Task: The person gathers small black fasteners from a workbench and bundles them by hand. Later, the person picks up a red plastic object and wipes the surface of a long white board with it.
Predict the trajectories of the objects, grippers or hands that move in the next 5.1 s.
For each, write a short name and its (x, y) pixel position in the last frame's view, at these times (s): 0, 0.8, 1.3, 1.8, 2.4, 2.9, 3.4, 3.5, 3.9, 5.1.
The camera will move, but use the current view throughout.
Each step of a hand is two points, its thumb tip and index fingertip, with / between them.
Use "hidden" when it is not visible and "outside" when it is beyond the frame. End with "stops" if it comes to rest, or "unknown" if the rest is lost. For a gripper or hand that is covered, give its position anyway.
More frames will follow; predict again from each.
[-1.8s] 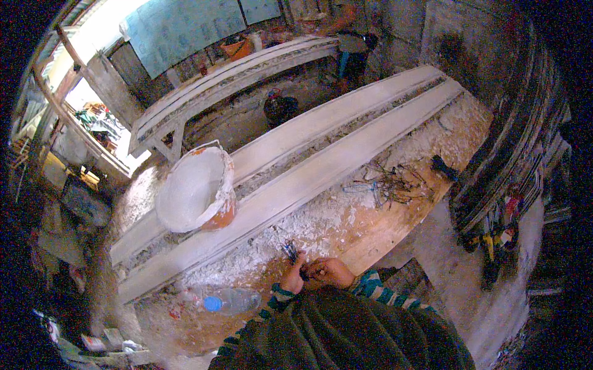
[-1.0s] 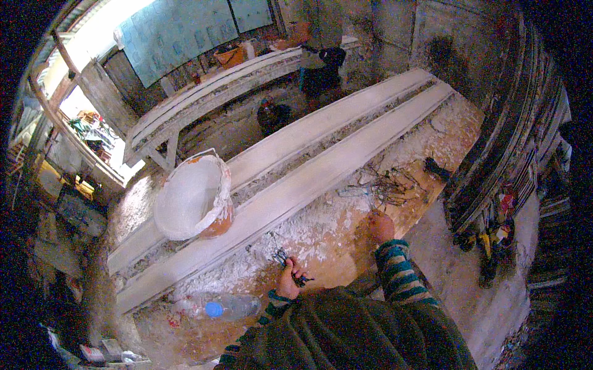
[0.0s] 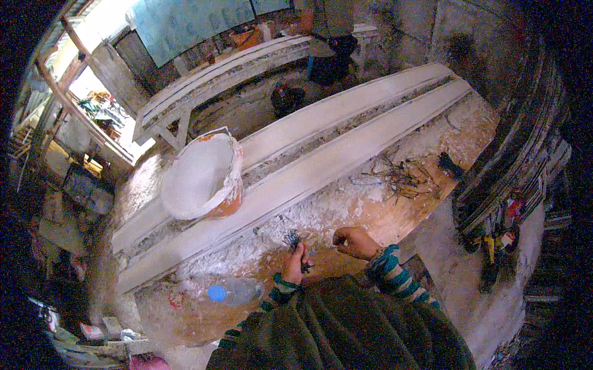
bundle of black wire fasteners: (298, 250) (309, 257) (300, 252) (303, 240) (309, 245) (302, 248) stops
left hand: (300, 244)/(306, 249) (313, 249)/(319, 255) (299, 242)/(306, 243) (304, 235)/(314, 232) (317, 243)/(319, 243) (305, 241)/(310, 243) (300, 244)/(308, 245) (301, 244)/(310, 243) (305, 243)/(312, 240) (307, 245)/(312, 242)
right hand: (339, 249)/(337, 244) (344, 212)/(344, 207) (375, 189)/(376, 181) (323, 245)/(321, 236) (322, 259)/(317, 247) (324, 255)/(323, 243) (400, 199)/(407, 193) (399, 203)/(406, 198) (358, 219)/(361, 218) (314, 256)/(314, 251)

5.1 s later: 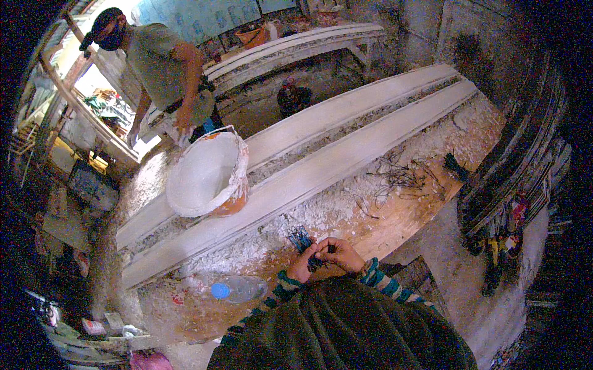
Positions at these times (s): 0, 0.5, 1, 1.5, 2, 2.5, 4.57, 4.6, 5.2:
bundle of black wire fasteners: (305, 247) (304, 248) (299, 247) (293, 246) (293, 246) (304, 248) (283, 245) (283, 245) (305, 246)
thin black wire fastener: (367, 211) (367, 211) (367, 211) (367, 211) (367, 211) (367, 211) (364, 210) (364, 211) (317, 248)
left hand: (311, 245)/(316, 242) (310, 243)/(314, 243) (303, 240)/(308, 243) (291, 237)/(296, 239) (292, 237)/(300, 239) (291, 239)/(312, 238) (279, 236)/(290, 241) (278, 237)/(289, 242) (314, 243)/(319, 238)
right hand: (318, 256)/(317, 251) (322, 255)/(319, 249) (331, 253)/(328, 247) (340, 258)/(335, 254) (340, 240)/(338, 232) (314, 250)/(314, 242) (362, 226)/(365, 215) (361, 227)/(365, 216) (322, 260)/(317, 250)

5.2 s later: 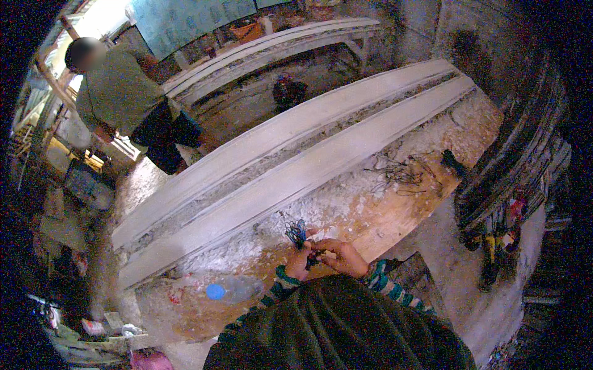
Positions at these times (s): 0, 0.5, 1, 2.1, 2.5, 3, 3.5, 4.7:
left hand: (310, 240)/(315, 235) (295, 236)/(301, 242) (295, 236)/(302, 240) (313, 248)/(314, 248) (305, 240)/(308, 245) (300, 236)/(310, 239) (311, 242)/(317, 244) (299, 235)/(301, 231)
right hand: (318, 258)/(313, 248) (334, 247)/(331, 239) (372, 207)/(372, 202) (374, 198)/(376, 192) (360, 208)/(361, 205) (318, 234)/(317, 232) (311, 229)/(312, 228) (320, 251)/(321, 248)

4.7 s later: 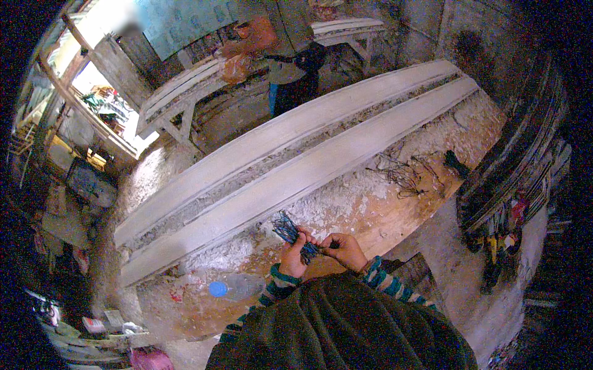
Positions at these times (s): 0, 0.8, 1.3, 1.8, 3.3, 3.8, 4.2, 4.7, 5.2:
left hand: (302, 234)/(304, 230) (294, 236)/(298, 233) (295, 236)/(300, 233) (308, 237)/(316, 227) (297, 236)/(303, 236) (300, 234)/(306, 234) (307, 241)/(311, 233) (298, 237)/(305, 240) (294, 234)/(304, 237)
right hand: (322, 250)/(324, 248) (366, 218)/(367, 213) (395, 196)/(399, 190) (328, 246)/(322, 243) (359, 195)/(361, 190) (331, 245)/(330, 239) (322, 258)/(317, 250) (325, 256)/(320, 249) (375, 193)/(375, 184)

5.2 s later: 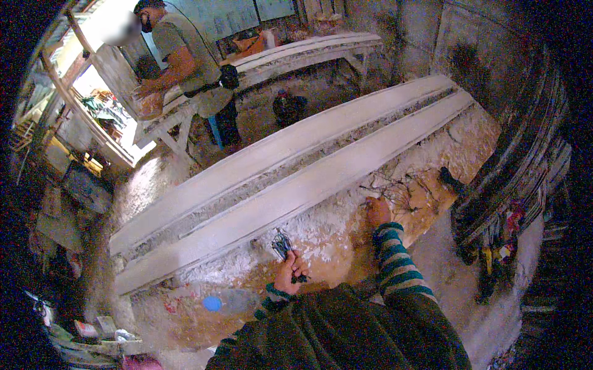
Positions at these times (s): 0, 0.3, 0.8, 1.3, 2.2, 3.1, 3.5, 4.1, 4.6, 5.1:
bundle of black wire fasteners: (289, 256) (291, 256) (306, 259) (302, 262) (293, 259) (308, 263) (307, 266) (292, 260) (297, 254) (292, 250)
left hand: (288, 251)/(297, 254) (290, 251)/(300, 259) (316, 258)/(316, 259) (307, 258)/(311, 263) (298, 254)/(304, 258) (321, 273)/(318, 266) (317, 267)/(316, 266) (299, 256)/(304, 260) (304, 252)/(309, 246) (307, 252)/(304, 242)
right hand: (369, 210)/(369, 202) (368, 210)/(370, 207) (314, 253)/(315, 255) (382, 221)/(382, 209) (393, 217)/(394, 213) (318, 256)/(314, 257) (345, 237)/(342, 234) (406, 213)/(409, 209) (352, 239)/(353, 239) (320, 269)/(320, 268)

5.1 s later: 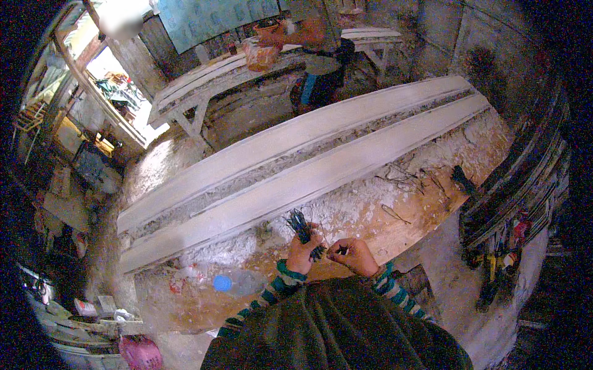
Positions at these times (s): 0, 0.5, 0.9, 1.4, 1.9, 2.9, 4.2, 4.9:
bundle of black wire fasteners: (305, 234) (299, 236) (309, 238) (307, 242) (305, 241) (306, 241) (323, 245) (318, 240)
left hand: (320, 237)/(317, 227) (300, 230)/(310, 237) (315, 238)/(321, 233) (309, 236)/(317, 241) (307, 234)/(312, 240) (308, 237)/(314, 242) (331, 243)/(334, 248) (325, 237)/(329, 243)
right hand: (331, 255)/(332, 254) (339, 244)/(340, 242) (326, 246)/(329, 239) (329, 254)/(327, 251) (400, 221)/(402, 218) (380, 201)/(378, 195) (340, 233)/(332, 227) (424, 197)/(425, 192)

